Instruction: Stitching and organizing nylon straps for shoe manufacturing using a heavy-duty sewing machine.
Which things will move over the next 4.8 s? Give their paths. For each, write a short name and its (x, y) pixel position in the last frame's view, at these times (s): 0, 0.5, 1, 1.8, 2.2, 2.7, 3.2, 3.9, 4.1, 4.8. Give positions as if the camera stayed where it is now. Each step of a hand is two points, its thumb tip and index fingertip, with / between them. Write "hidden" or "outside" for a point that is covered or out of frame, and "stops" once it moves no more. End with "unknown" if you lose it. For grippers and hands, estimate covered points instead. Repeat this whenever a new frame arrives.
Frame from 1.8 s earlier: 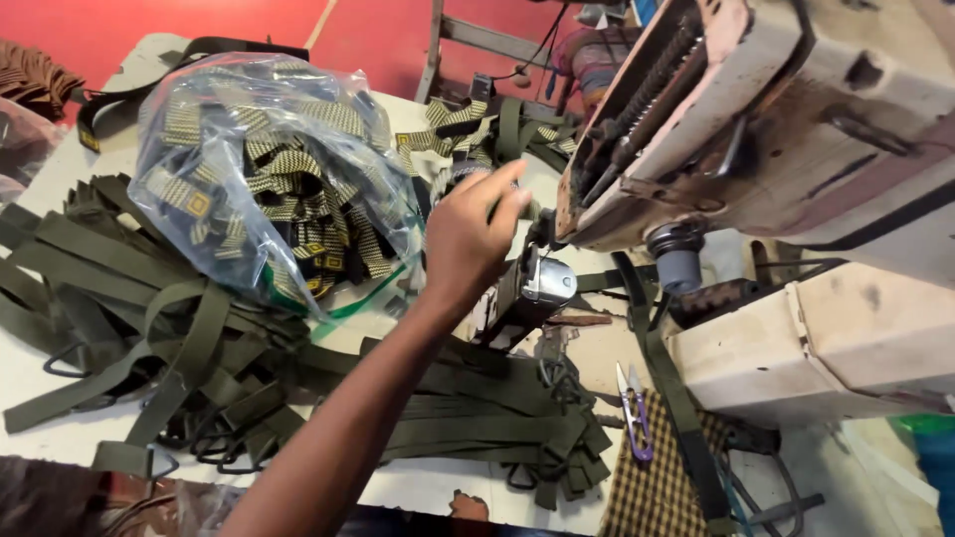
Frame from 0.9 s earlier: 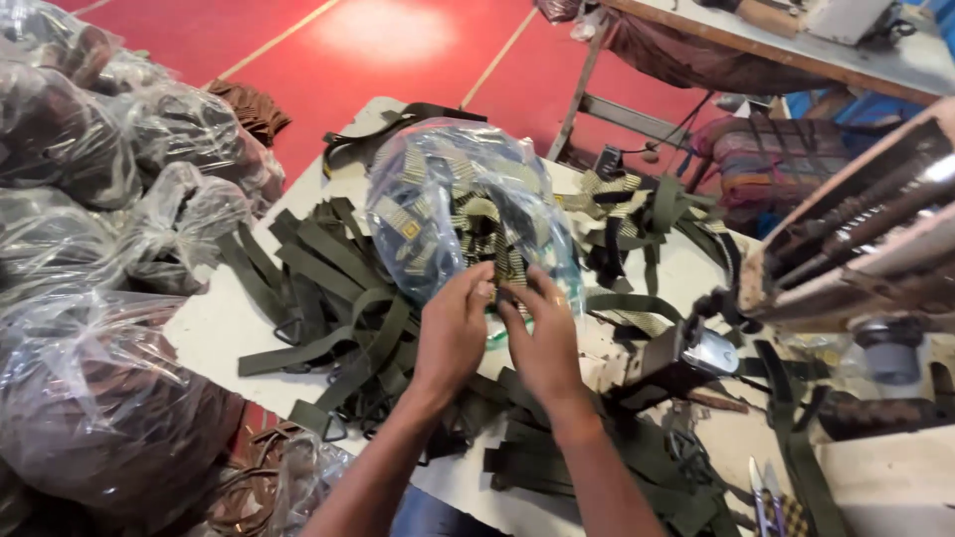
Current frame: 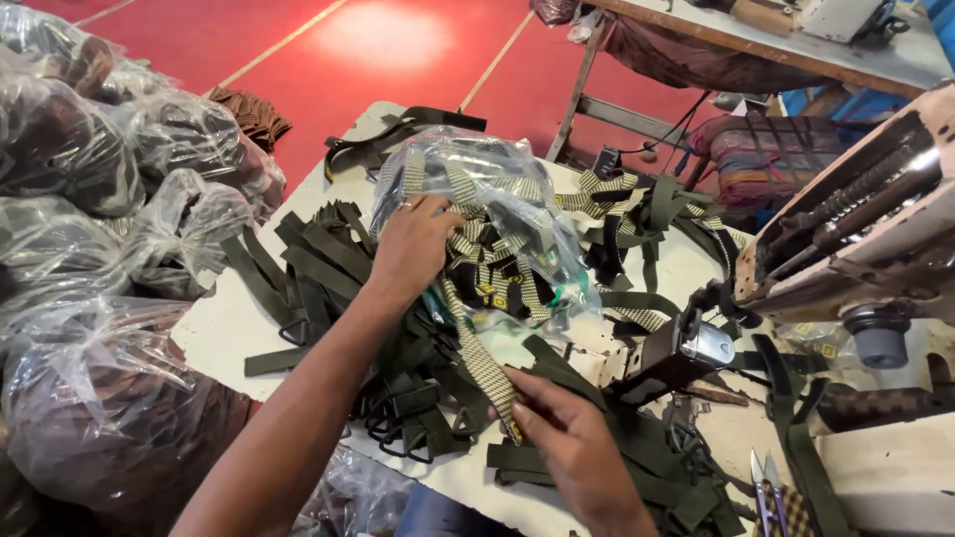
yellow-black striped strap: (480, 365) (505, 399) (497, 337) (503, 343) (485, 328) (496, 299) (636, 407) (562, 530) outside (580, 500)
left hand: (454, 228)/(464, 221) (470, 237)/(476, 223) (457, 279)/(471, 267) (479, 297)/(473, 287) (479, 312)/(471, 305) (502, 269)/(490, 277) (504, 337)/(514, 330) (494, 506)/(536, 462) outside/(541, 535) (557, 497)/(556, 498)
right hand: (524, 410)/(505, 369) (569, 523)/(561, 471) (516, 386)/(512, 353) (501, 347)/(510, 336) (487, 337)/(491, 323) (489, 312)/(493, 302) (621, 443)/(635, 410) outside outside (693, 495)/(688, 458)

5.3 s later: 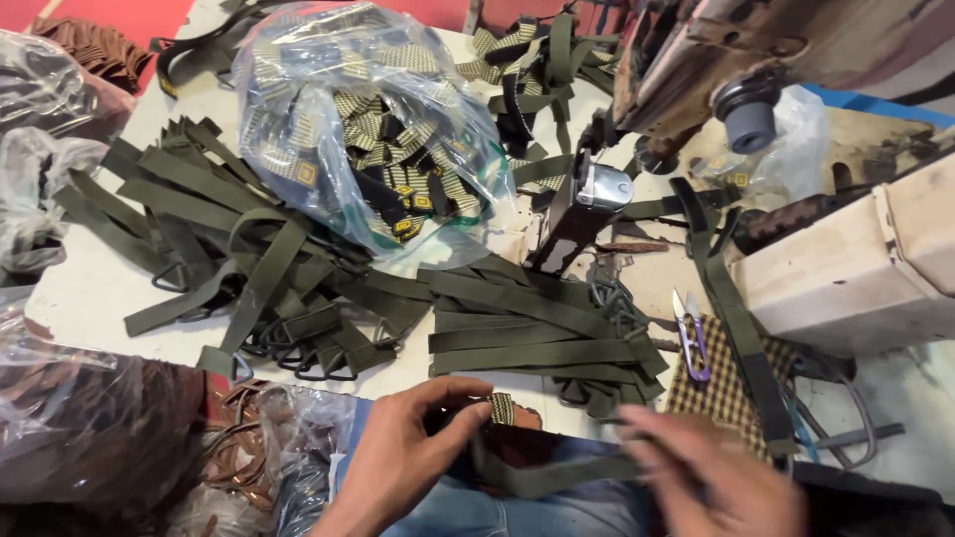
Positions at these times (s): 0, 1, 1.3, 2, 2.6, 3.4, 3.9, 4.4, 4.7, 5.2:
yellow-black striped strap: (500, 410) (553, 430) (561, 433) (559, 446) (555, 441) (569, 429) (574, 424) (564, 420) (560, 412) (565, 358)
olive strap with ring: (560, 474) (539, 466) (544, 466) (551, 473) (570, 469) (569, 451) (572, 452) (567, 445) (571, 442) (554, 393)
left hand: (485, 413)/(489, 402) (536, 427)/(546, 418) (543, 430)/(548, 421) (548, 437)/(550, 413) (542, 447)/(548, 425) (557, 428)/(573, 407) (551, 433)/(580, 407) (553, 419)/(560, 401) (550, 409)/(555, 393) (543, 353)/(543, 367)
right hand: (638, 453)/(631, 414) (577, 447)/(562, 412) (576, 450)/(564, 418) (568, 453)/(554, 431) (578, 454)/(568, 433) (581, 447)/(574, 416) (585, 446)/(580, 411) (585, 441)/(594, 393) (581, 432)/(586, 390) (587, 379)/(584, 341)

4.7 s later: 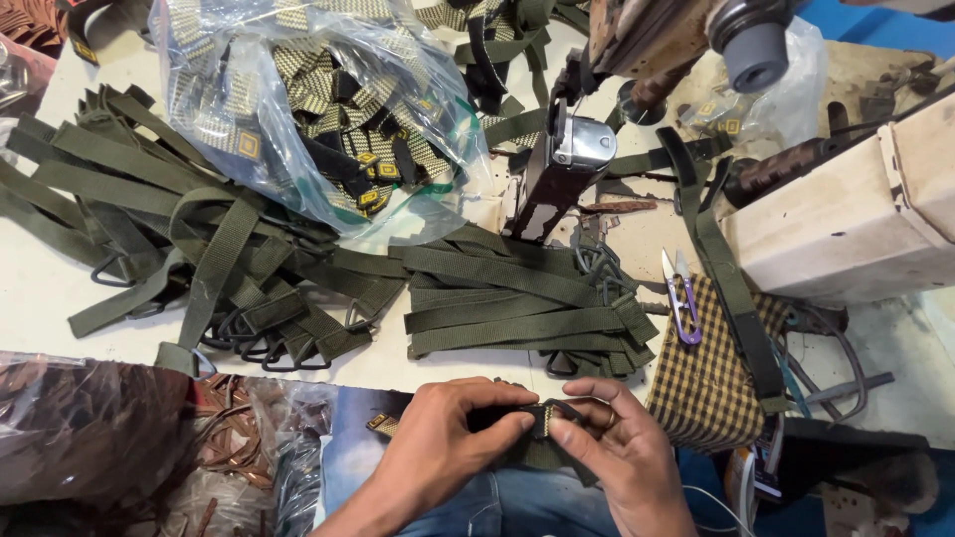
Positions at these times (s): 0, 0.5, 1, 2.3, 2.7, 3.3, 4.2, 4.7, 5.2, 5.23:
purple thread snips: (680, 297) (680, 297) (680, 297) hidden hidden (667, 295) (700, 313) (563, 335) (479, 180) (477, 179)
yellow-black striped strap: (537, 419) (536, 362) (545, 265) (384, 170) (392, 168) (523, 197) (510, 221) stops
olive strap with ring: (549, 453) (530, 407) (527, 330) (502, 176) (504, 178) (576, 182) (578, 197) stops
joined olive and striped strap: (515, 128) (515, 128) (515, 128) (515, 128) (515, 128) (515, 128) (515, 128) (521, 85) (498, 80) (492, 66)
left hand: (525, 423)/(531, 403) (516, 367)/(517, 379) (527, 276)/(528, 291) (510, 113)/(505, 152) (516, 115)/(510, 151) (528, 208)/(527, 160) (486, 160)/(502, 133) (496, 89)/(478, 67) (449, 97)/(435, 81) (443, 91)/(431, 79)
right hand: (560, 437)/(566, 390) (565, 386)/(562, 343) (578, 309)/(574, 265) (570, 132)/(562, 121) (575, 155)/(581, 132) (676, 325)/(681, 309) (708, 332)/(708, 323) (577, 369)/(549, 375) (498, 176)/(460, 198) (497, 176)/(460, 198)

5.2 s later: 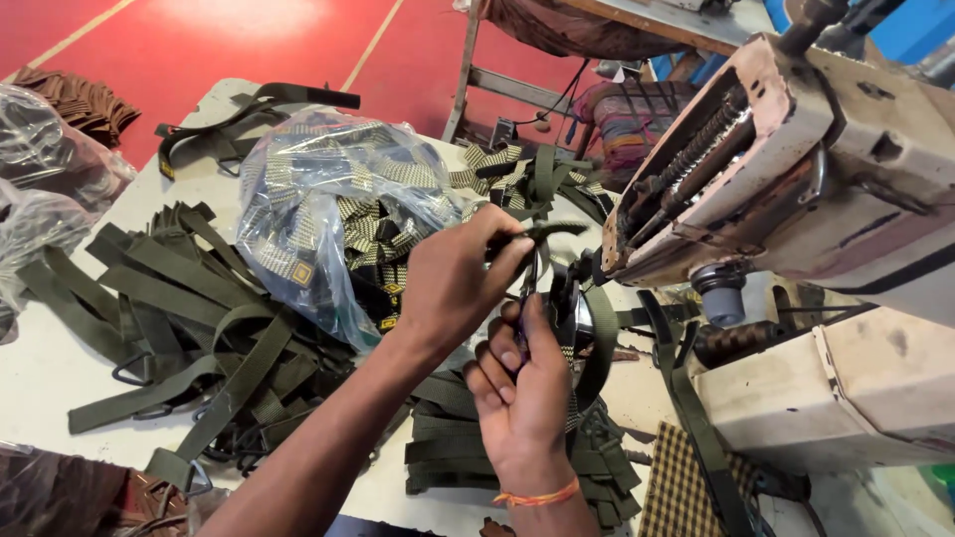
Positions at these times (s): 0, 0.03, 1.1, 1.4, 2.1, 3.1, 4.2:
purple thread snips: (528, 306) (528, 305) (685, 462) (672, 456) (666, 453) (654, 450) (654, 450)
yellow-black striped strap: (567, 336) (567, 336) (567, 336) (616, 347) (638, 336) (571, 307) (563, 286)
olive strap with ring: (600, 336) (600, 336) (600, 336) (619, 327) (529, 262) (532, 302) (530, 284)
joined olive and striped strap: (546, 233) (544, 223) (549, 165) stops
left hand: (518, 246)/(510, 233) (515, 241)/(507, 231) (571, 244)/(581, 235) (565, 283)/(574, 264) (561, 310)/(554, 278) (542, 361)/(546, 320) (543, 342)/(546, 302)
right hand: (544, 305)/(513, 318) (544, 305)/(513, 318) (668, 473)/(678, 475) (651, 470)/(664, 471) (647, 463)/(659, 466) (684, 399)/(681, 382) (575, 243)/(567, 224)

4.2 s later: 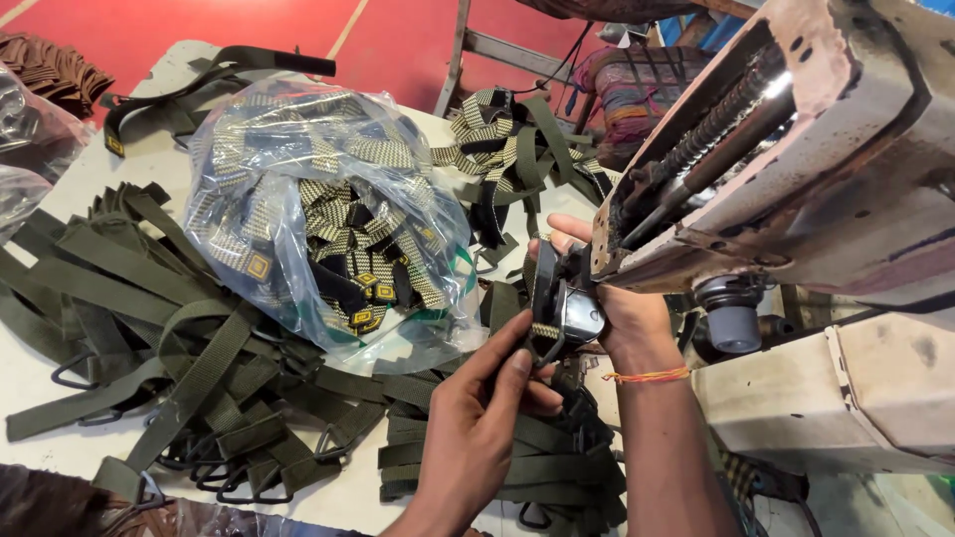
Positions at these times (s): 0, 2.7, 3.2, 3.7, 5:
yellow-black striped strap: (545, 306) (507, 209) (487, 232) stops
olive strap with ring: (504, 306) (510, 332) (494, 330) stops
left hand: (522, 366)/(529, 318) (526, 246)/(555, 214) (483, 361)/(514, 309) (289, 305)/(292, 266) (324, 482)/(346, 521)

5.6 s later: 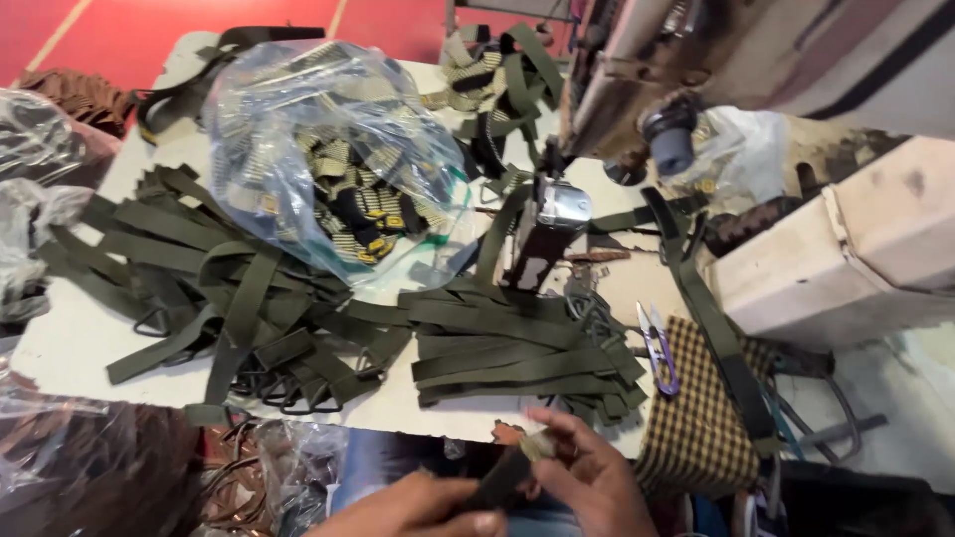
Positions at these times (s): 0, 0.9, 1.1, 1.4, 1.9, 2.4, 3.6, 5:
yellow-black striped strap: (515, 465) (471, 446) (489, 426) (515, 443) (532, 462) (531, 471) (539, 477) (547, 366)
olive strap with ring: (515, 386) (509, 386) (536, 458) (513, 483) (506, 503) (511, 506) (529, 512) (535, 420)
left hand: (486, 520)/(484, 526) (449, 451)/(446, 443) (476, 430)/(470, 425) (507, 442)/(520, 432) (513, 457)/(523, 452) (515, 463)/(521, 442) (518, 477)/(524, 475) (520, 365)/(520, 367)
right hand: (541, 471)/(529, 438) (607, 393)/(611, 364) (593, 469)/(582, 434) (553, 472)/(542, 430) (547, 483)/(534, 442) (548, 486)/(531, 448) (551, 482)/(548, 463) (558, 390)/(559, 353)

